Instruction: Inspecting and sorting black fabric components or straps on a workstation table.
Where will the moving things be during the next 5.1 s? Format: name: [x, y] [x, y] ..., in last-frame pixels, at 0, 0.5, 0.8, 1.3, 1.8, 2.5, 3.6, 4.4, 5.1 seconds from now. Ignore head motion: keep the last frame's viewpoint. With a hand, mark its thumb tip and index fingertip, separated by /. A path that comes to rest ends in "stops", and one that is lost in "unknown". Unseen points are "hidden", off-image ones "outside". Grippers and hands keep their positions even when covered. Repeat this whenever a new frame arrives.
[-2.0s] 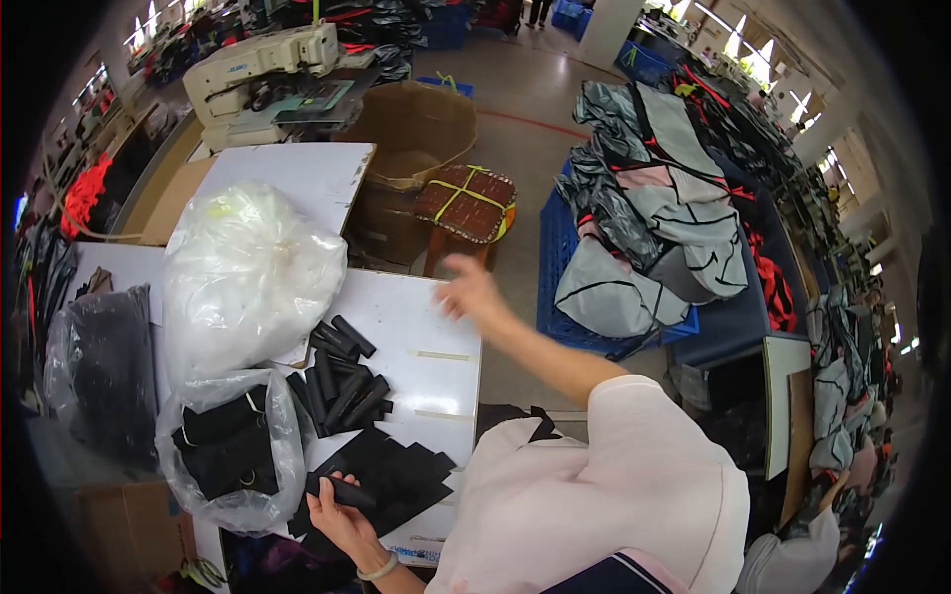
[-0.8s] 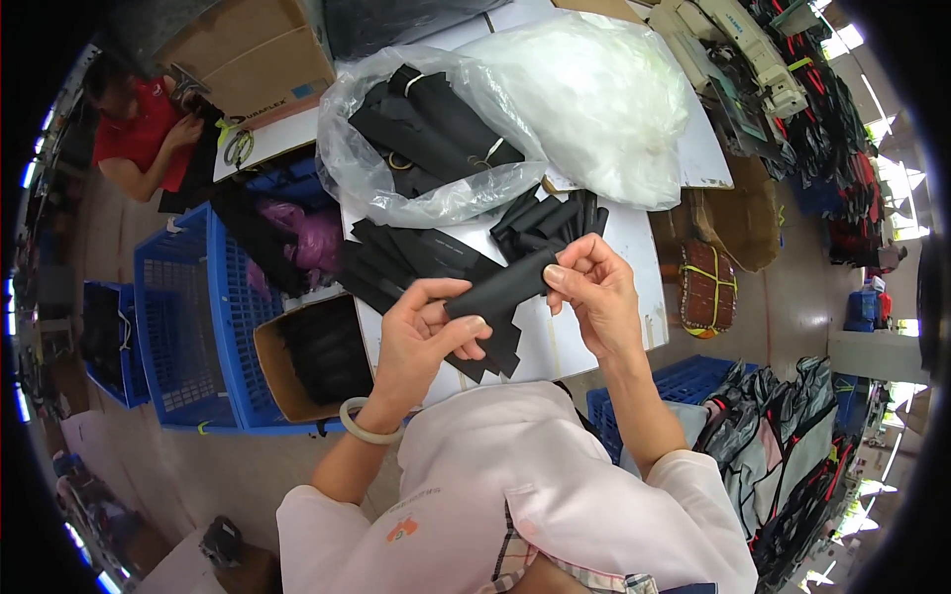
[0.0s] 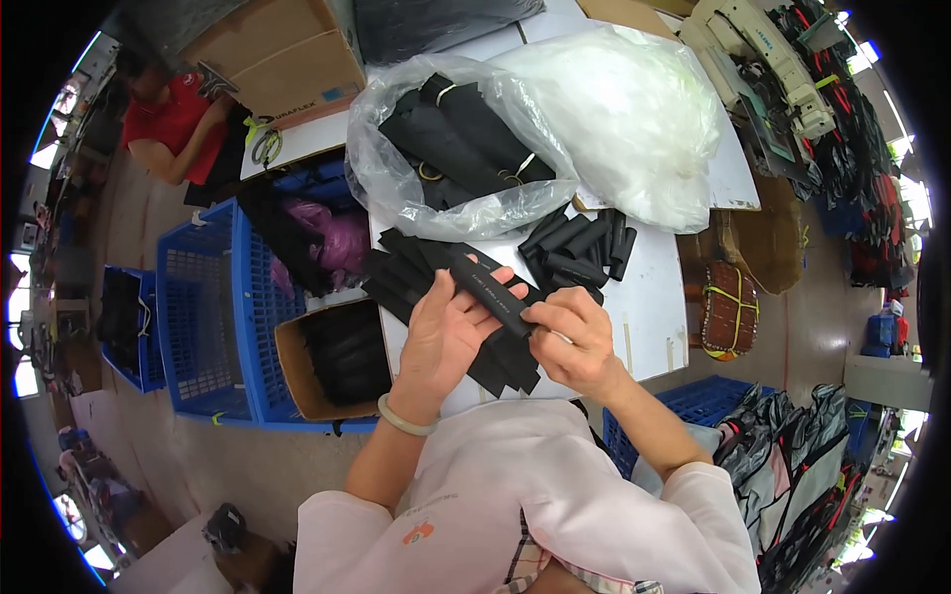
black fabric sleeve: [492, 294] [475, 287] [482, 322] [478, 266] [414, 245] [447, 199] [468, 295] [441, 295] [405, 269]
flat black fabric strip: hidden hidden hidden hidden [428, 151] [437, 161] [555, 350] [523, 317] [483, 309]
left hand: [455, 277]/[480, 259] [449, 269]/[452, 238] [476, 294]/[459, 247] [411, 265]/[441, 247] [422, 227]/[440, 222] [454, 182]/[459, 177] [500, 307]/[501, 301] [426, 252]/[456, 256] [430, 253]/[426, 247]
right hand: [537, 336]/[547, 336] [513, 318]/[511, 311] [525, 282]/[516, 261] [520, 245]/[529, 252] [462, 183]/[466, 164] [478, 158]/[485, 155] [525, 326]/[536, 315] [500, 314]/[508, 306] [460, 318]/[462, 299]

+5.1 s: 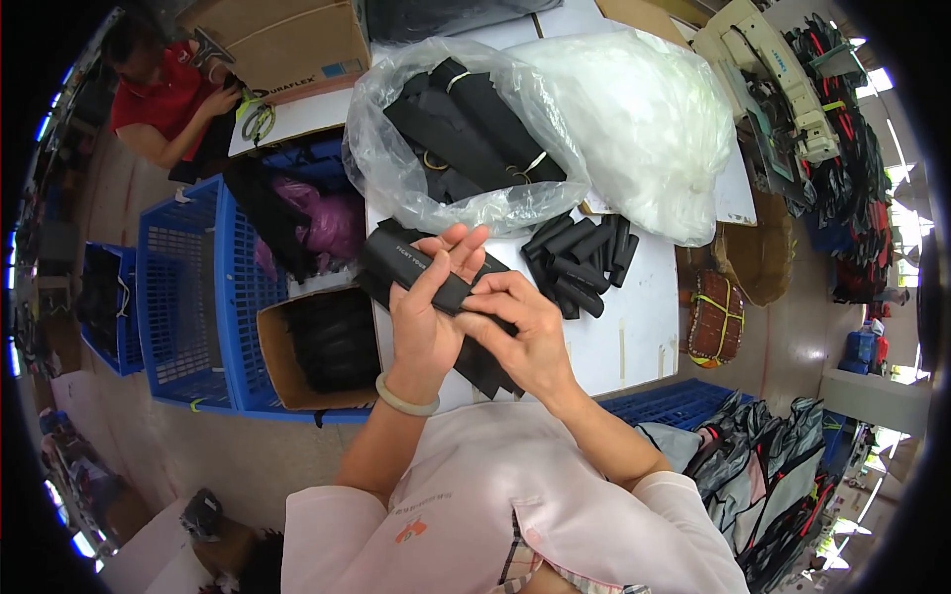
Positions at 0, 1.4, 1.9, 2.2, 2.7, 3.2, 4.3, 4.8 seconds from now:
black fabric sleeve: [416, 270] [494, 344] [525, 354] [540, 340] [546, 329] [517, 322] [439, 336] [472, 331]
flat black fabric strip: [496, 316] [502, 324] [567, 367] [579, 348] [581, 312] [520, 313] [439, 336] [472, 331]
left hand: [443, 254]/[440, 247] [559, 338]/[576, 332] [550, 348]/[522, 321] [540, 339]/[514, 330] [563, 364]/[544, 344] [530, 343]/[543, 342] [454, 341]/[444, 366] [449, 343]/[440, 369]
right hand: [472, 324]/[475, 306] [576, 298]/[564, 241] [542, 383]/[566, 322] [536, 374]/[548, 336] [545, 359]/[548, 306] [511, 194]/[526, 210] [452, 330]/[446, 297] [469, 330]/[483, 288]

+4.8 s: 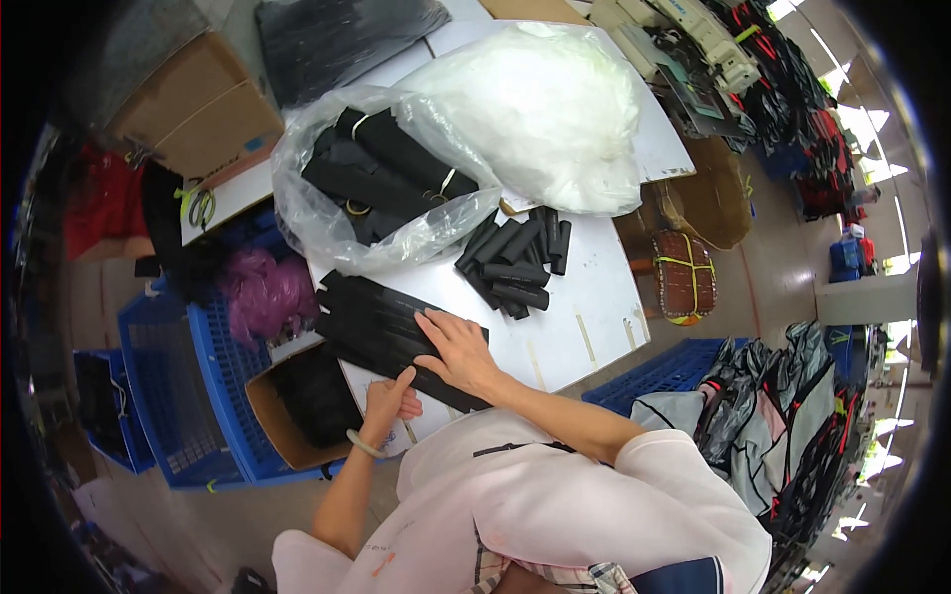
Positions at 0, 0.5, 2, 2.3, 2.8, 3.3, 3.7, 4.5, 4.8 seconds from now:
black fabric sleeve: hidden [520, 240] [378, 280] [378, 301] [346, 269] [356, 218] [359, 256] [420, 345] [333, 320]
flat black fabric strip: hidden hidden hidden hidden [346, 187] [406, 66] [425, 267] [510, 385] [489, 341]
left hand: [412, 372]/[413, 399] [422, 389]/[419, 405] [389, 282]/[387, 294] [366, 273]/[403, 267] [346, 246]/[368, 239] [370, 203]/[379, 199] [393, 247]/[392, 258] [454, 348]/[455, 352] [336, 298]/[344, 298]
right hand: [423, 355]/[425, 313] [525, 250]/[518, 238] [416, 309]/[416, 308] [414, 311]/[420, 310] [384, 213]/[380, 188] [423, 96]/[426, 99] [468, 291]/[463, 278] [462, 371]/[477, 353] [456, 331]/[469, 330]

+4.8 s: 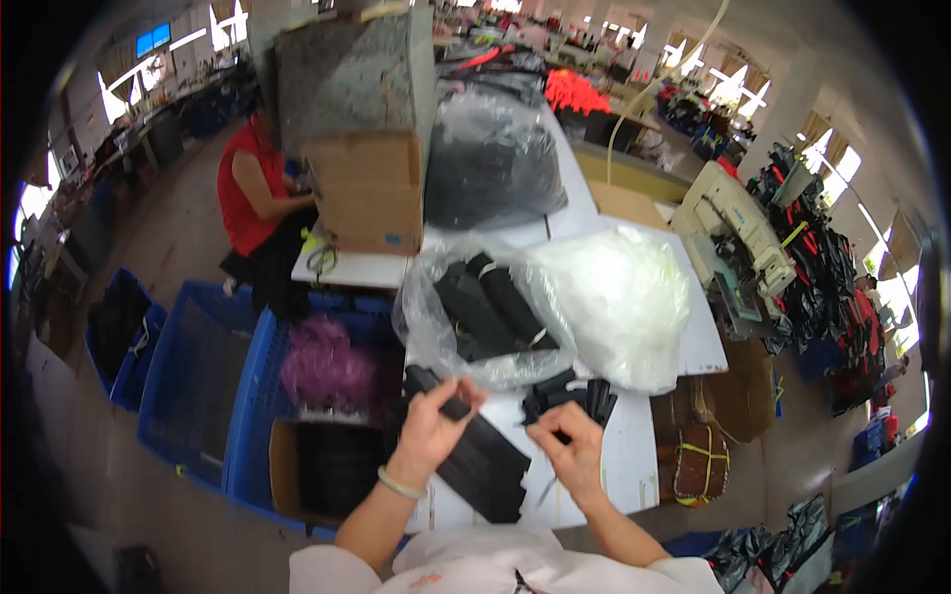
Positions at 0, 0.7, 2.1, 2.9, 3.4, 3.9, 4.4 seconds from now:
black fabric sleeve: [440, 394] [432, 379] [416, 355] [454, 407] [489, 438] [500, 432] [511, 408]
flat black fabric strip: [556, 445] [491, 408] [463, 423] [521, 432] [500, 436] [505, 431] [517, 408]
left hand: [450, 379]/[456, 382] [444, 362]/[446, 361] [439, 349]/[445, 342] [511, 409]/[491, 409] [530, 432]/[522, 402] [531, 412]/[522, 387] [523, 401]/[530, 378]
right hand: [535, 432]/[544, 433] [482, 405]/[489, 401] [464, 447]/[449, 407] [513, 464]/[510, 442] [485, 453]/[500, 424] [508, 454]/[516, 435] [526, 424]/[523, 411]

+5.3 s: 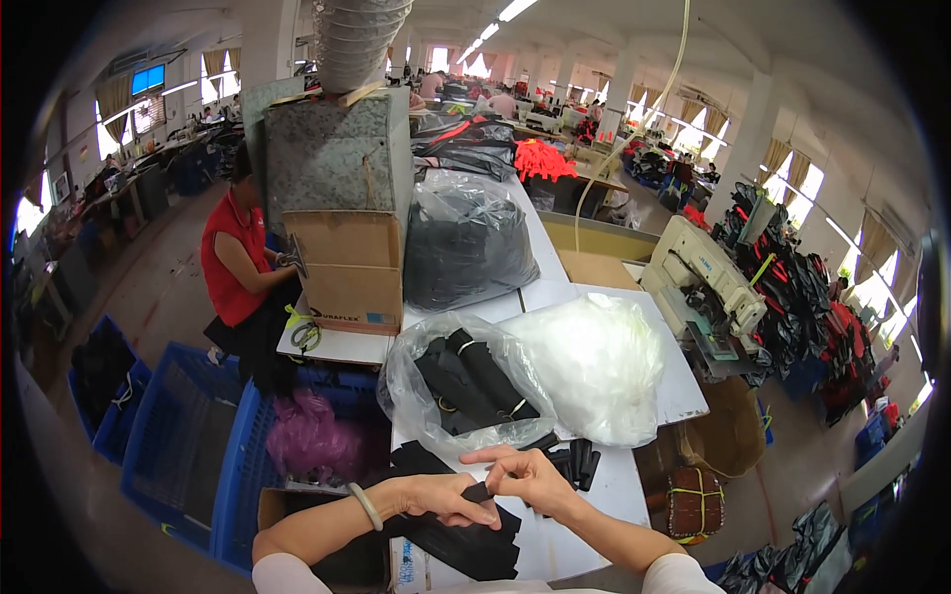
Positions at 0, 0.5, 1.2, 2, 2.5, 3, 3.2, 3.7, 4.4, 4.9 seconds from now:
black fabric sleeve: [468, 495] [469, 473] [448, 467] [445, 463] [437, 492] [426, 466] [434, 472] [447, 492] [457, 529] [392, 483]
flat black fabric strip: [477, 492] [476, 463] [448, 467] [455, 447] [444, 473] [424, 450] [431, 456] [444, 477] [459, 515] [385, 476]
left hand: [495, 520]/[495, 526] [501, 478]/[502, 487] [479, 473]/[477, 467] [471, 477]/[463, 483] [487, 486]/[495, 502] [473, 465]/[475, 473] [476, 476]/[476, 485] [491, 488]/[489, 500] [494, 506]/[510, 525] [390, 432]/[422, 431]
right hand: [496, 489]/[496, 494] [494, 474]/[491, 462] [488, 478]/[486, 465] [484, 457]/[476, 439] [464, 482]/[463, 463] [453, 469]/[458, 456] [451, 471]/[458, 459] [457, 484]/[465, 486] [478, 456]/[483, 442] [454, 501]/[455, 501]

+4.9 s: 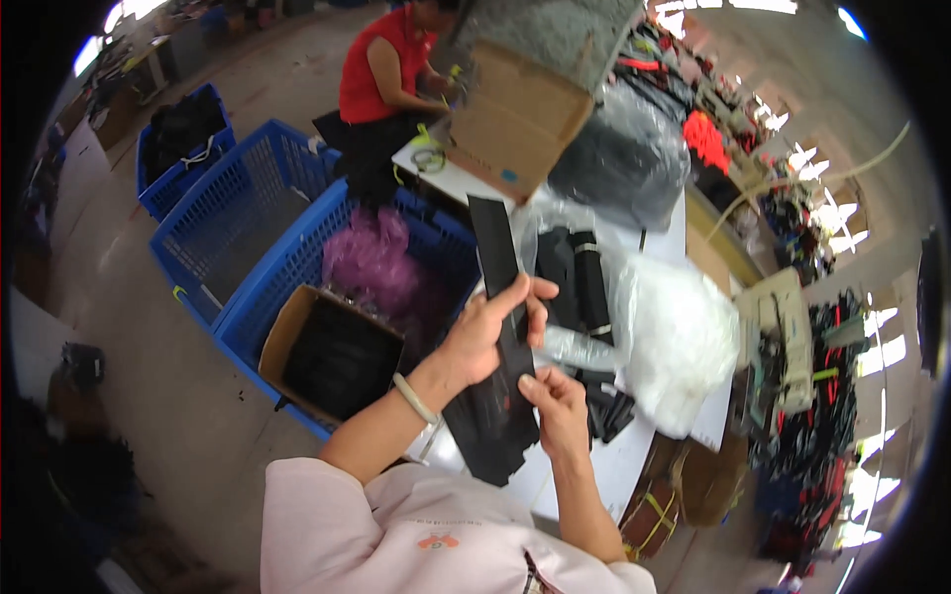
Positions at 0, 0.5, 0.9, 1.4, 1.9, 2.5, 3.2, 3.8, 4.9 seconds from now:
black fabric sleeve: [511, 330] [525, 364] [563, 405] [503, 399] [479, 417] [483, 415] hidden hidden hidden
flat black fabric strip: [508, 319] [523, 363] [566, 394] [496, 391] [479, 417] [483, 415] hidden hidden hidden
black fabric sleeve: hidden hidden hidden hidden hidden [596, 397] [552, 394] [538, 376] [508, 332]
left hand: [525, 278]/[551, 296] [512, 303]/[543, 327] [563, 381]/[565, 401] [488, 368]/[503, 384] [480, 402]/[445, 399] [491, 419]/[479, 421] [548, 399]/[535, 400] [519, 354]/[509, 349] [524, 319]/[534, 332]
right hand: [528, 382]/[526, 382] [528, 406]/[523, 408] [557, 351]/[571, 374] [505, 416]/[505, 412] [489, 432]/[495, 431] [588, 395]/[595, 391] [576, 373]/[578, 374] [554, 393]/[558, 409] [559, 312]/[567, 309]

